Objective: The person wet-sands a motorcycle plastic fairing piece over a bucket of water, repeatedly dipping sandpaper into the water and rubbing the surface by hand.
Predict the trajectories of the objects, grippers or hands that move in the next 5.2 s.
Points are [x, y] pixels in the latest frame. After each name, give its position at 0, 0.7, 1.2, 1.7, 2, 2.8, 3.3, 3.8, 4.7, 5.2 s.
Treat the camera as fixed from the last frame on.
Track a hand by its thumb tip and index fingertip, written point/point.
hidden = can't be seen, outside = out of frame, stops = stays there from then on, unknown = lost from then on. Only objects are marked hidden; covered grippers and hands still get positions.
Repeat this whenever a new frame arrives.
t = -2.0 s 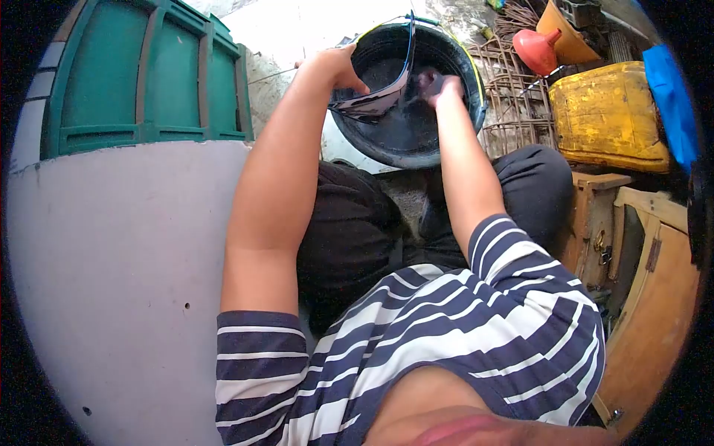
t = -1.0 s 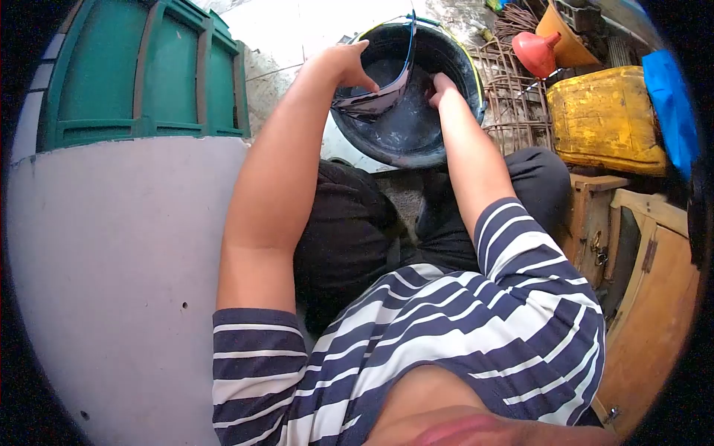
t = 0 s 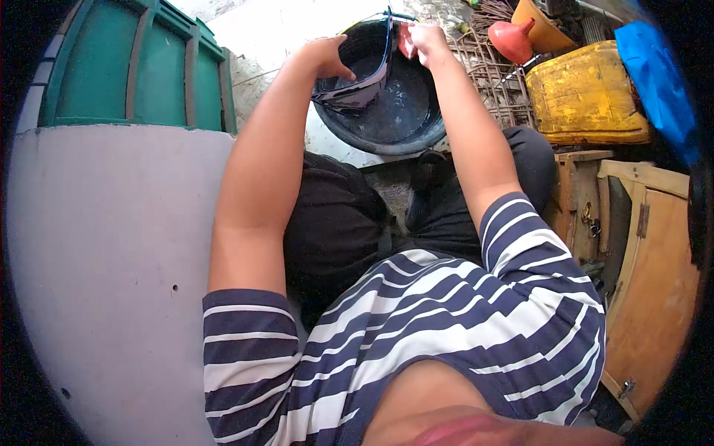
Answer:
gray and blue plastic motorcycle fairing: [371, 85] [376, 78] [390, 58] [392, 54] [384, 70] [393, 100] [395, 91] stops
small reddish sandpaper piece: [405, 41] [440, 62] [451, 44] [454, 44] [453, 48] [450, 60] [432, 47] [414, 40] [413, 46] hidden
left hand: [350, 81]/[343, 35] [352, 90]/[368, 79] [337, 71]/[352, 48] [344, 72]/[352, 46] [346, 79]/[344, 64] [382, 80]/[364, 59] [380, 77]/[367, 54] [393, 96]/[395, 44] [386, 111]/[394, 44] [387, 113]/[394, 46]
right hand: [406, 28]/[400, 31] [439, 54]/[428, 55] [458, 45]/[450, 39] [455, 45]/[454, 44] [440, 71]/[437, 70] [456, 60]/[446, 61] [438, 46]/[429, 49] [415, 44]/[416, 46] [411, 50]/[414, 51] [411, 50]/[413, 54]

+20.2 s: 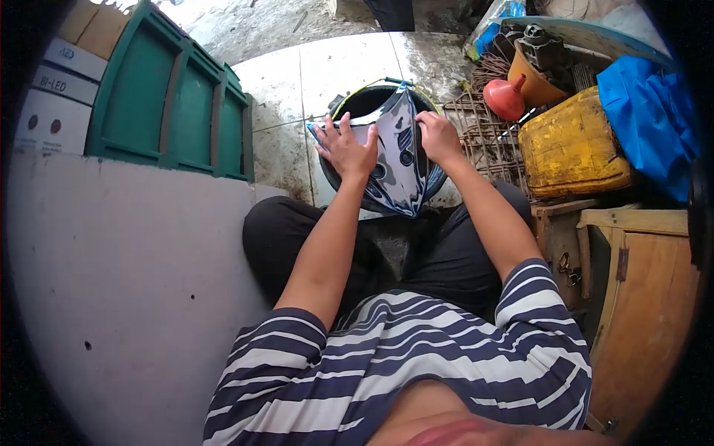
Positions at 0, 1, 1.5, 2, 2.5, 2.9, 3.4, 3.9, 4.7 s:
small reddish sandpaper piece: [419, 120] [392, 123] [392, 122] [394, 120] [391, 122] [403, 114] stops
right hand: [421, 122]/[416, 120] [398, 127]/[390, 122] [398, 127]/[390, 121] [400, 125]/[393, 118] [397, 127]/[390, 121] [405, 118]/[401, 112] stops

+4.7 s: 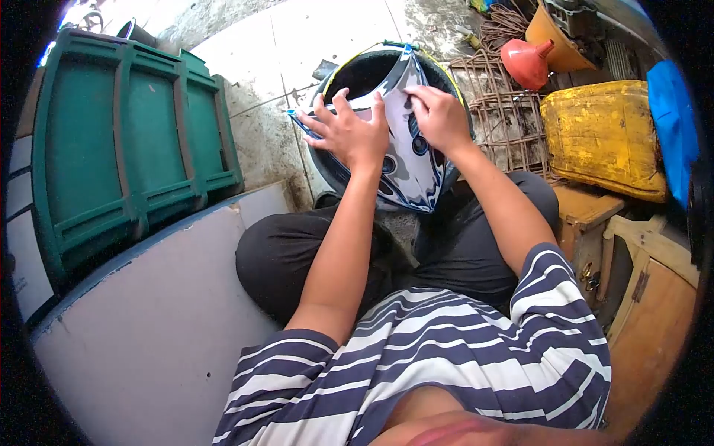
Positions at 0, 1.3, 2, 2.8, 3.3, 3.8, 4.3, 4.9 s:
small reddish sandpaper piece: [409, 93] [411, 94] [399, 104] [402, 105] [411, 95] [408, 90] stops
right hand: [414, 99]/[408, 90] [414, 100]/[408, 93] [408, 106]/[401, 101] [405, 110]/[399, 104] [411, 100]/[404, 92] [417, 99]/[407, 86] stops

